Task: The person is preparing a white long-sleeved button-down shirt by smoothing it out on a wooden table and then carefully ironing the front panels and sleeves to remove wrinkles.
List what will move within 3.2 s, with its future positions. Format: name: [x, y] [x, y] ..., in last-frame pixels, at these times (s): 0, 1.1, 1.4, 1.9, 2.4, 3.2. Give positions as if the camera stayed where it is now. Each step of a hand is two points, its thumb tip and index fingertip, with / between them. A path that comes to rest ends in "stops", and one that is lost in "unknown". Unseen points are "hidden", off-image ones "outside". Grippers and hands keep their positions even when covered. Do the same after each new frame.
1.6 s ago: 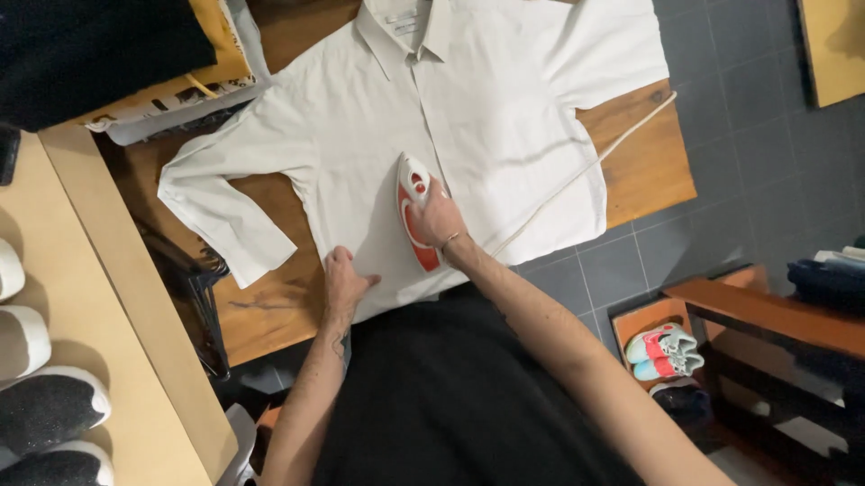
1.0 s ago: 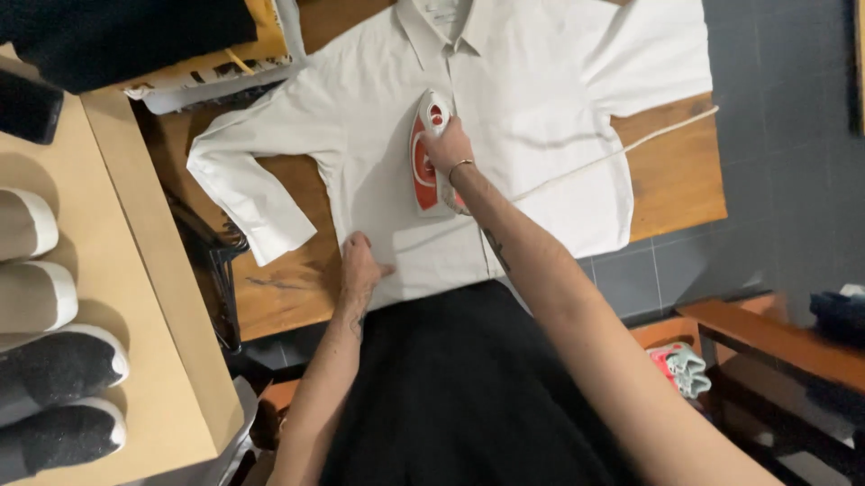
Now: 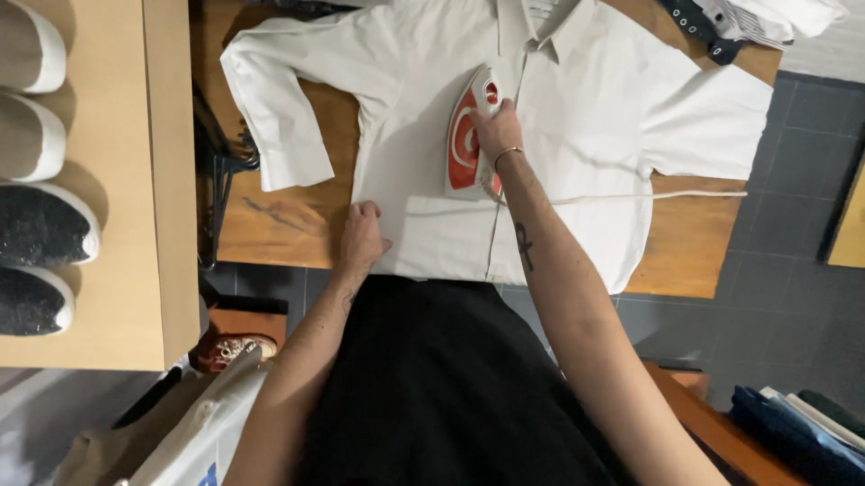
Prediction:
red and white steam iron: [473, 135] [635, 256] [712, 245] [708, 249] [737, 253] [731, 327]
left hand: [389, 246]/[375, 217] [412, 203]/[410, 187] [489, 242]/[521, 223] [473, 255]/[505, 234] [473, 258]/[505, 237] [484, 257]/[503, 234]
right hand: [462, 116]/[485, 115] [533, 250]/[542, 208] [581, 233]/[598, 200] [583, 222]/[599, 198] [625, 207]/[644, 207] [596, 320]/[589, 280]

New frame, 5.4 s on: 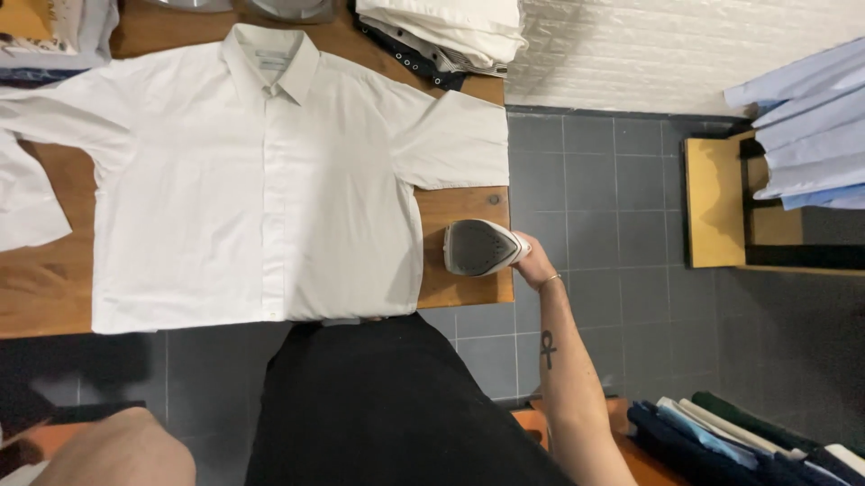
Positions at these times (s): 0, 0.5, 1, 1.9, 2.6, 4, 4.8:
red and white steam iron: [484, 248] [479, 240] [466, 241] stops
white long-sleeved button-down shirt: [264, 196] [264, 196] [264, 196] [264, 196] [307, 175] [300, 191] [337, 196]
right hand: [501, 255]/[497, 241] [509, 259]/[522, 241] [499, 340]/[492, 336] [422, 343]/[423, 349] [263, 282]/[261, 281] [214, 256]/[283, 231] [261, 262]/[282, 252]

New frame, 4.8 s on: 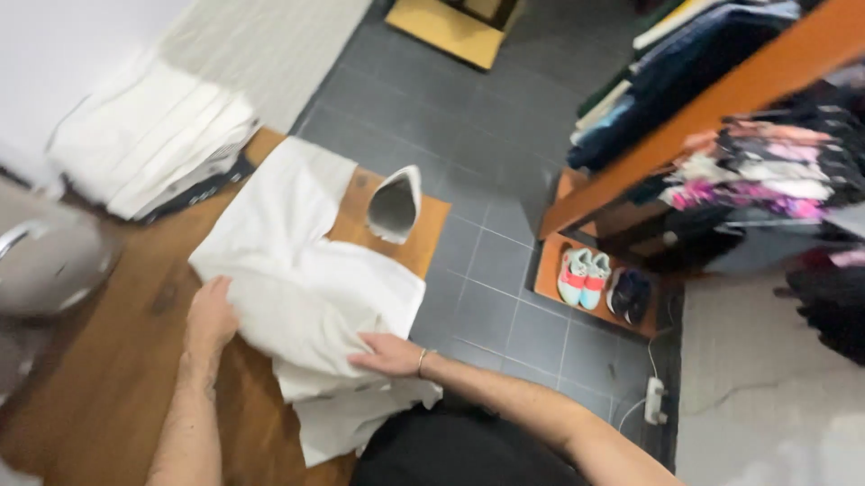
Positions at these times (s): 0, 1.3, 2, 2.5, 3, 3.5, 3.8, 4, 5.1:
white long-sleeved button-down shirt: [311, 297] [287, 325] [389, 440] [427, 447] [370, 467] [366, 465] [315, 414] [276, 362] [297, 337]
left hand: [227, 305]/[231, 280] [150, 338]/[140, 366] outside outside outside outside outside outside [137, 298]/[130, 314]
right hand: [347, 358]/[344, 346] [399, 312]/[385, 313] [444, 363]/[445, 358] [515, 287]/[503, 293] [537, 261]/[536, 248] [555, 270]/[543, 267] [513, 197]/[494, 198] [442, 121]/[431, 107] [253, 213]/[255, 205]

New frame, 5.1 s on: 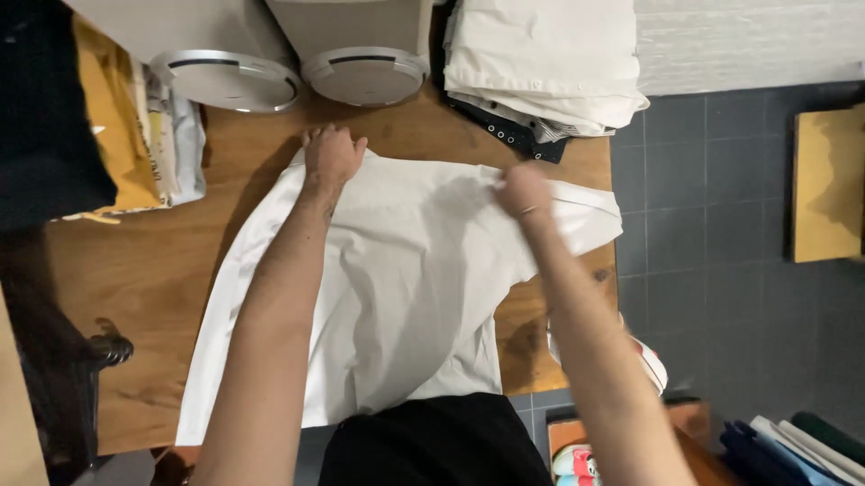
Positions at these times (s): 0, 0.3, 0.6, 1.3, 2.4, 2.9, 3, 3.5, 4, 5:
white long-sleeved button-down shirt: [399, 277] [395, 264] [400, 268] [388, 275] [387, 290] [376, 311] [367, 311] [364, 289] [369, 280] [353, 279]
left hand: [364, 142]/[347, 142] [375, 128]/[372, 128] [325, 166]/[319, 146] [283, 401]/[258, 400] [228, 394]/[204, 399] [163, 418]/[161, 422] [121, 401]/[111, 405] [142, 286]/[117, 268] [205, 254]/[207, 255] [230, 265]/[191, 244]
right hand: [498, 192]/[508, 185] [428, 293]/[430, 279] [485, 359]/[489, 351] [497, 385]/[506, 383] [497, 388]/[511, 381] [409, 387]/[414, 373] [397, 380]/[406, 367] [384, 385]/[395, 366] [382, 395]/[391, 381] [476, 231]/[492, 206]

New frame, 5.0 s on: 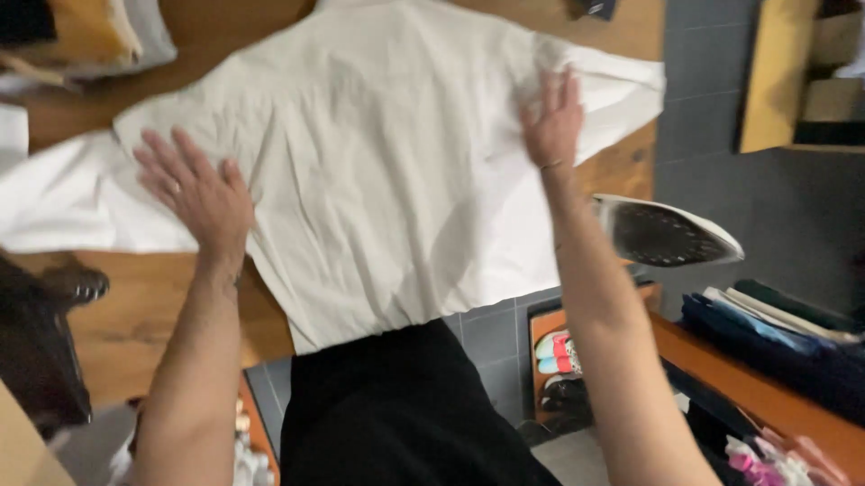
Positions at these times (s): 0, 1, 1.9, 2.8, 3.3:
white long-sleeved button-down shirt: [392, 169] [369, 156] [383, 158] [387, 173] [382, 159]
left hand: [230, 159]/[174, 129] [196, 120]/[158, 93] [263, 349]/[259, 348] [247, 349]/[236, 339] [237, 329]/[226, 329]
right hand: [524, 104]/[548, 69] [515, 87]/[562, 51] [536, 279]/[552, 273] [538, 279]/[559, 271] [547, 272]/[557, 274]

